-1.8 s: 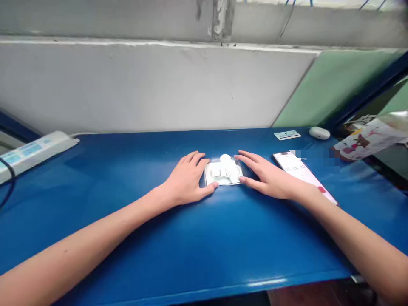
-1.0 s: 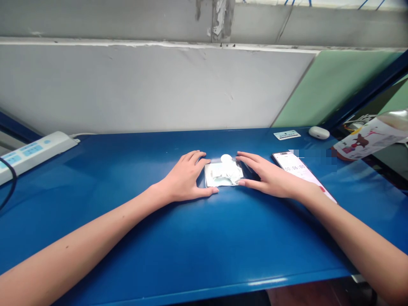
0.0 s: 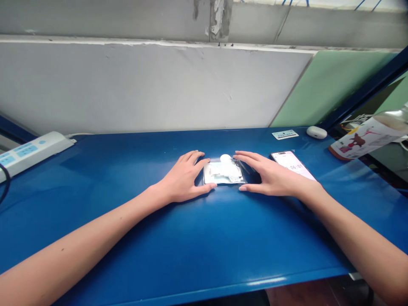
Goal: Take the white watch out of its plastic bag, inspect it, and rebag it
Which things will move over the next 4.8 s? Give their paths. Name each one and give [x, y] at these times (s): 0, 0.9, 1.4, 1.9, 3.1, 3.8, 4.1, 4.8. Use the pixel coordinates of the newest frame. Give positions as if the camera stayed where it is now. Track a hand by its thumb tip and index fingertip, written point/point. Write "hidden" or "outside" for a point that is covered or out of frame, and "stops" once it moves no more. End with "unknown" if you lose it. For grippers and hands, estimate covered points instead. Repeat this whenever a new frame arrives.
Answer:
right hand: [242, 190]/[233, 158] [241, 167]/[234, 160] [241, 185]/[234, 158] [241, 188]/[235, 159] [240, 188]/[236, 159] [233, 177]/[228, 161] [239, 170]/[228, 160] [243, 167]/[236, 170]

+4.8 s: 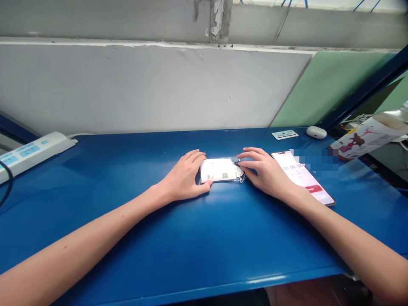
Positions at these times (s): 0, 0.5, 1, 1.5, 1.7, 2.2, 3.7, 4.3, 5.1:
white wristwatch: hidden hidden hidden [236, 171] [239, 170] [238, 171] [247, 147] [233, 159] [216, 140]
clear plastic bag with white card: [221, 170] [217, 171] [218, 172] [218, 171] [219, 171] [218, 172] [219, 172] [230, 173] [230, 173]
left hand: [210, 183]/[210, 163] [215, 185]/[211, 162] [215, 186]/[212, 163] [214, 185]/[211, 163] [213, 185]/[211, 163] [214, 186]/[212, 163] [214, 185]/[210, 158] [222, 177]/[225, 154] [227, 156]/[232, 164]
right hand: [242, 167]/[235, 170] [236, 175]/[229, 166] [234, 178]/[231, 175] [240, 174]/[235, 171] [243, 173]/[240, 169] [236, 177]/[232, 169] [255, 152]/[250, 145] [241, 163]/[236, 154] [205, 128]/[209, 144]

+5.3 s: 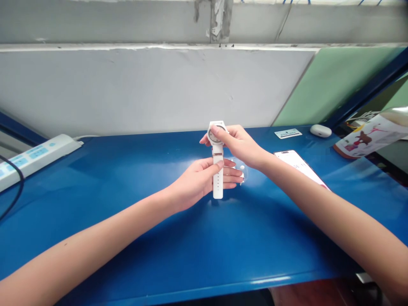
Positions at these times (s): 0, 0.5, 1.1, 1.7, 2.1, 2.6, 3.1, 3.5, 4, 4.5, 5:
white wristwatch: [217, 144] [217, 149] [219, 151] [218, 150] [220, 150] [218, 149] [224, 149] [220, 151] [220, 150] [221, 151] [227, 143]
left hand: [228, 160]/[237, 166] [226, 164]/[239, 171] [227, 166]/[241, 176] [225, 166]/[237, 175] [225, 165]/[240, 177] [224, 166]/[237, 175] [229, 163]/[235, 167] [227, 169]/[235, 170] [228, 167]/[238, 171] [230, 168]/[240, 171] [223, 155]/[242, 177]
right hand: [209, 126]/[204, 146] [216, 124]/[197, 138] [213, 130]/[196, 140] [215, 129]/[197, 138] [216, 128]/[198, 138] [218, 126]/[198, 136] [216, 124]/[214, 127] [212, 123]/[207, 132] [210, 135]/[200, 135] [214, 133]/[202, 133] [224, 122]/[216, 120]

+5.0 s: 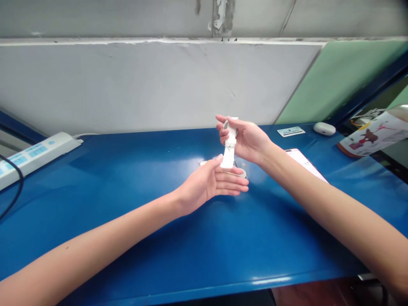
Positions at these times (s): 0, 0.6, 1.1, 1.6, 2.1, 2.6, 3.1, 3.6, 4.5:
white wristwatch: [230, 141] [220, 139] [220, 145] [223, 149] [221, 150] [219, 148] [227, 151] [238, 172] [253, 166]
left hand: [226, 153]/[245, 176] [220, 150]/[228, 147] [236, 162]/[236, 169] [243, 166]/[245, 173] [233, 163]/[239, 173] [231, 160]/[238, 170] [222, 162]/[225, 162] [225, 174]/[227, 169] [226, 181]/[227, 167]
right hand: [227, 119]/[219, 117] [217, 123]/[208, 123] [213, 132]/[203, 130] [216, 137]/[202, 128] [218, 119]/[200, 136] [213, 130]/[203, 139] [236, 155]/[226, 140] [243, 179]/[234, 165] [261, 172]/[256, 166]

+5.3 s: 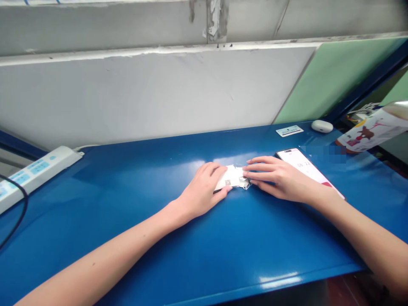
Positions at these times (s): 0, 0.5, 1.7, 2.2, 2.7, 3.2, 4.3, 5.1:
left hand: [230, 187]/[229, 173] [231, 190]/[229, 169] [231, 190]/[230, 169] [231, 190]/[227, 166] [231, 191]/[226, 168] [230, 188]/[227, 168] [228, 185]/[226, 163] [229, 185]/[229, 166]
right hand: [256, 183]/[242, 179] [250, 187]/[239, 175] [249, 189]/[243, 168] [248, 192]/[236, 172] [248, 189]/[235, 175] [247, 188]/[234, 173] [234, 183]/[225, 164] [244, 173]/[229, 167]

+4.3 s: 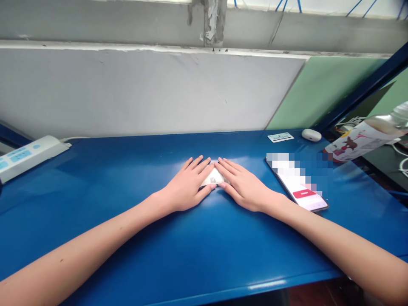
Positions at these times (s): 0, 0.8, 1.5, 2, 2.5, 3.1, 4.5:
white wristwatch: hidden hidden [229, 167] [231, 178] [223, 180] [222, 178] [218, 168]
clear plastic bag with white card: [215, 177] [217, 176] [224, 169] [231, 184] [223, 185] [222, 182] [216, 172]
left hand: [215, 187]/[216, 165] [215, 186]/[217, 167] [209, 181]/[213, 158] [219, 215]/[226, 167] [214, 198]/[218, 169] [217, 199]/[217, 166] [205, 178]/[213, 165]
right hand: [220, 184]/[214, 165] [231, 175]/[217, 168] [241, 164]/[237, 162] [235, 159]/[229, 159] [224, 194]/[219, 165] [221, 197]/[219, 161] [229, 183]/[228, 160]

